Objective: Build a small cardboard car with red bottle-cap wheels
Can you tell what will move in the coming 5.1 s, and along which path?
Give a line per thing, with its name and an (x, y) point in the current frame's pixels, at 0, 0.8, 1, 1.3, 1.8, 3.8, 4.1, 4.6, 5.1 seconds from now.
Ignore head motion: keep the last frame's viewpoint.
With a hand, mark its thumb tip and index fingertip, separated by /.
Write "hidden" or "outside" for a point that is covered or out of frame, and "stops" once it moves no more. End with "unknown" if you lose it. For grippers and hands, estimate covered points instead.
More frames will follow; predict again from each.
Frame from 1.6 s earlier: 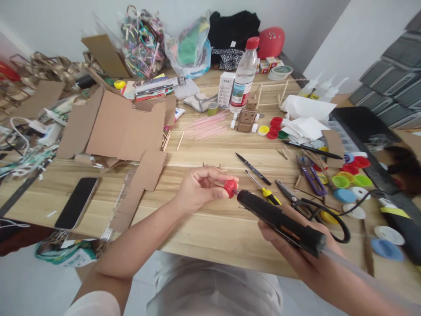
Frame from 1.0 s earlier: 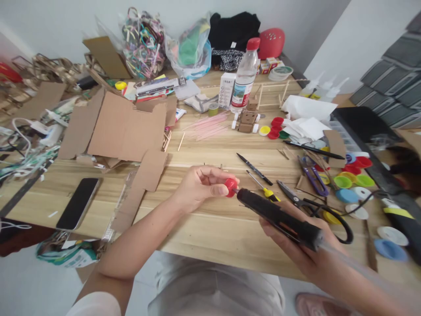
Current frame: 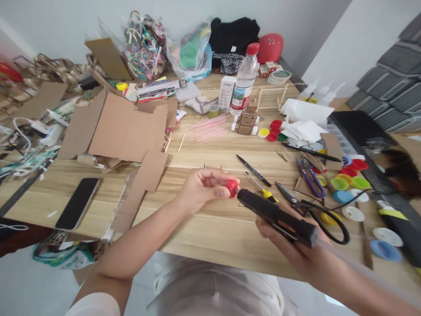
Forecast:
black hot glue gun: (279, 219) (291, 209) (318, 222) (290, 225) (277, 217) (293, 227) (277, 219) (272, 219) (275, 221)
red bottle cap: (232, 188) (228, 176) (228, 179) (230, 184) (229, 183) (232, 188) (233, 190) (231, 194) (237, 193)
left hand: (233, 194)/(229, 180) (230, 183)/(224, 169) (222, 178)/(225, 168) (225, 186)/(230, 173) (228, 191)/(226, 175) (240, 201)/(246, 172) (239, 198)/(250, 181) (237, 196)/(248, 192) (241, 202)/(248, 182)
right hand: (261, 219)/(257, 226) (275, 220)/(283, 253) (285, 228)/(272, 242) (263, 231)/(256, 228) (256, 220)/(252, 220) (275, 236)/(261, 227) (262, 227)/(252, 220) (256, 224)/(253, 223) unknown

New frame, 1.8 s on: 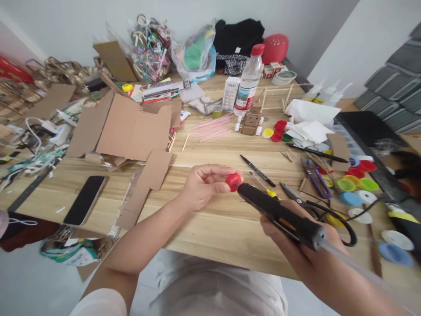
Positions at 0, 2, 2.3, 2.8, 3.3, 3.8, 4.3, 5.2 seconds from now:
black hot glue gun: (282, 216) (298, 227) (282, 218) (276, 218) (280, 221) (283, 223) (352, 233) (273, 214)
red bottle cap: (234, 182) (237, 186) (238, 188) (235, 193) (241, 192) (239, 197) (236, 180) (236, 178)
left hand: (233, 188)/(231, 174) (245, 200)/(251, 170) (243, 197)/(254, 179) (241, 195)/(253, 190) (246, 201)/(253, 180) (242, 198)/(254, 193) (240, 189)/(236, 159) (234, 178)/(239, 163)
right hand: (261, 219)/(256, 219) (279, 235)/(265, 227) (266, 226)/(256, 219) (261, 222)/(257, 222) unknown

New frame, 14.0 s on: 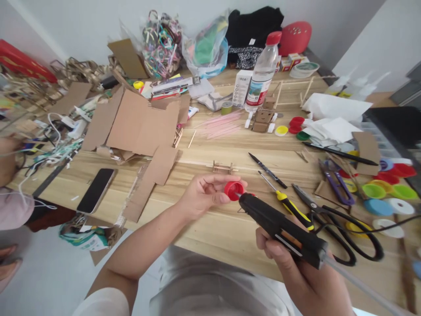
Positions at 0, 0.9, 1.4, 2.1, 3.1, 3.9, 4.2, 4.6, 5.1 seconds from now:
black hot glue gun: (283, 230) (276, 233) (275, 231) (271, 234) (271, 235) (269, 231) (268, 226) (261, 233) (266, 223)
red bottle cap: (234, 190) (231, 196) (230, 198) (229, 202) (228, 203) (228, 202) (227, 200) stops
left hand: (232, 199)/(238, 180) (233, 208)/(240, 189) (233, 216)/(234, 190) (231, 219)/(233, 191) (229, 222)/(231, 192) (230, 221)/(232, 191) (231, 219)/(231, 190) (224, 215)/(233, 194) (230, 217)/(229, 189)
right hand: (267, 239)/(254, 240) (259, 236)/(247, 230) (256, 239)/(247, 235) (253, 235)/(252, 237) (249, 235)/(248, 237) (253, 235)/(251, 243) (254, 232)/(257, 261) (245, 233)/(241, 230) (251, 226)/(255, 254)

